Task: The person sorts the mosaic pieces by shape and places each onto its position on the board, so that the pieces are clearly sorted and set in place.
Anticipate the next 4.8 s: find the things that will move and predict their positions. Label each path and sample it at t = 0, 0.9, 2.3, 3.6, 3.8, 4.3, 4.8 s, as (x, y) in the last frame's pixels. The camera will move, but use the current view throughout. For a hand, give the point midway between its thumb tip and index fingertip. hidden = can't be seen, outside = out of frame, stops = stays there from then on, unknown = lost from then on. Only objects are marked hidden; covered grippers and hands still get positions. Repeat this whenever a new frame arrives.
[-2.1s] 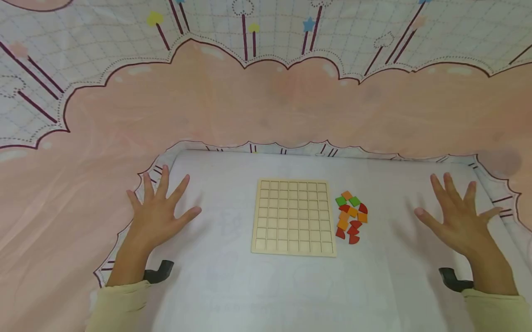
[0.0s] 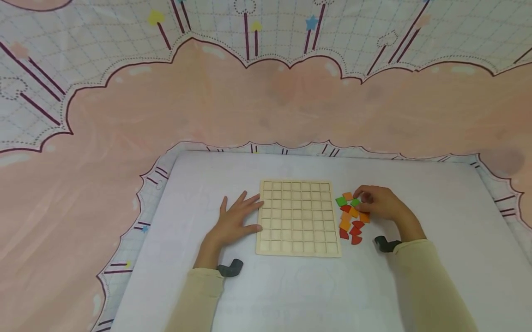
green square tile: (355, 202) (340, 194) (273, 199) (270, 202) stops
right hand: (349, 204) (336, 193) (269, 196) (268, 200) stops

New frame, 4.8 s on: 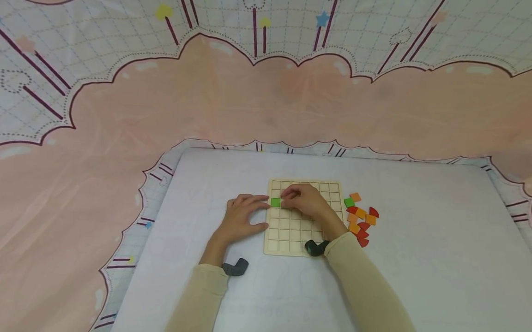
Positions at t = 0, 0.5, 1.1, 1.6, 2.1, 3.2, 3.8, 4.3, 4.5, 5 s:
green square tile: (349, 202) (349, 203) (348, 203) (348, 203) (351, 203) (312, 198) (290, 196) (289, 199) (289, 200) (286, 203)
right hand: (275, 200) (307, 197) (343, 199) (342, 202) (345, 203) (308, 197) (286, 195) (284, 196) stops

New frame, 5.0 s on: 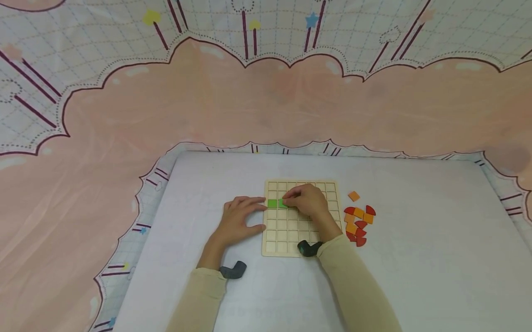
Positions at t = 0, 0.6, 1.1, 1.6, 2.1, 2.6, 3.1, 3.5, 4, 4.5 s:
pale orange square tile: (354, 196) (354, 196) (354, 196) (354, 196) (354, 196) (354, 196) (353, 196) (352, 197) (349, 198) (329, 198)
right hand: (278, 200) (277, 201) (279, 203) (280, 203) (316, 195) (347, 194) (349, 196) (349, 199) (344, 200) (325, 200)

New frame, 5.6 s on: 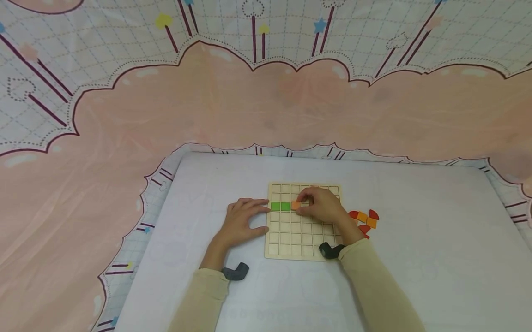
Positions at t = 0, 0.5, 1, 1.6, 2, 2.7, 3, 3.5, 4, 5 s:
right hand: (291, 207) (292, 208) (292, 208) (293, 204) (293, 204) (330, 197) (349, 204) (354, 211) stops

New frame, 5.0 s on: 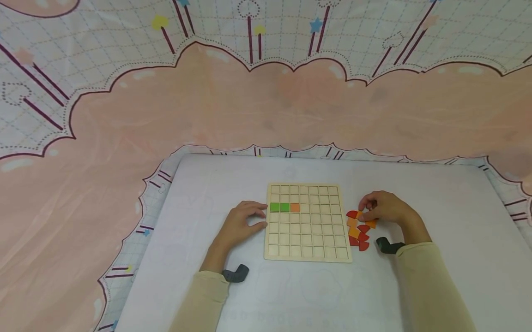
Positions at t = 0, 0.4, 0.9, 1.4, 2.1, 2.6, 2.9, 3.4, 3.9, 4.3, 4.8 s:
orange square tile: (362, 217) (361, 215) (361, 213) (346, 209) (313, 205) (307, 205) stops
right hand: (352, 214) (353, 214) (354, 213) (339, 207) (308, 202) (301, 202) (300, 203) (300, 204) (301, 207) (301, 207) (310, 205)

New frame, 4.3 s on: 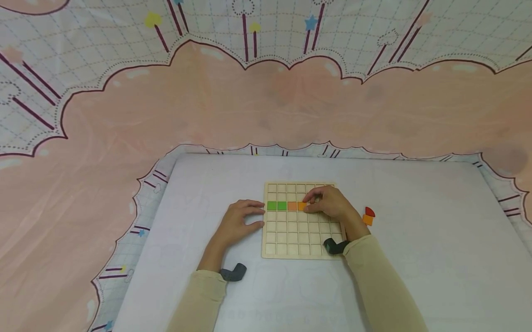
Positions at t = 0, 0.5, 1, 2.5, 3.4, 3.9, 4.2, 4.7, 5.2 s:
orange square tile: (367, 219) (367, 219) (367, 219) (366, 217) (364, 213) (343, 201) (326, 199) (313, 205) (313, 206)
right hand: (298, 206) (306, 204) (339, 205) (358, 218) (356, 213) (338, 201) (324, 198) (309, 203) (308, 205)

